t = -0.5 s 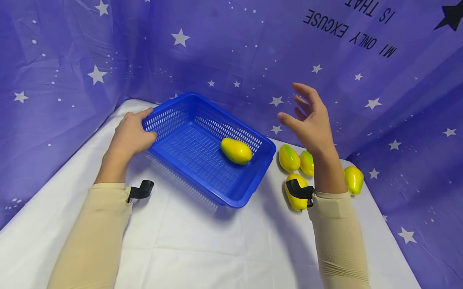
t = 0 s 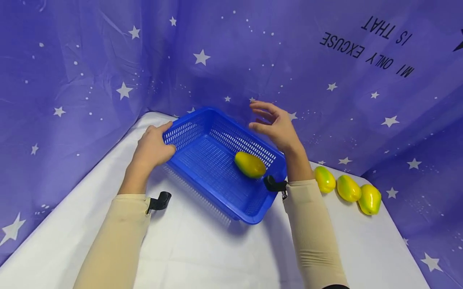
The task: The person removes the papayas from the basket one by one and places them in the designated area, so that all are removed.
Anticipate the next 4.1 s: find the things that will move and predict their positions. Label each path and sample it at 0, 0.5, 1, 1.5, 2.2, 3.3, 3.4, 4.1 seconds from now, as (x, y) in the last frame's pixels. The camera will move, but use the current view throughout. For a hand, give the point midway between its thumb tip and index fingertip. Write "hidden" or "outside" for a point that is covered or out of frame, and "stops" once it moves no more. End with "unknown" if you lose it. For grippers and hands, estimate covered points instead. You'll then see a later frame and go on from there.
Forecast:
yellow-green papaya: (250, 165) (251, 166) (252, 173) (252, 175) (252, 181) (245, 169) (245, 165) (252, 149)
left hand: (168, 132) (169, 134) (169, 136) (169, 140) (167, 147) stops
right hand: (250, 116) (238, 155) (239, 168) (239, 171) (239, 177) (237, 157) (239, 152) (252, 133)

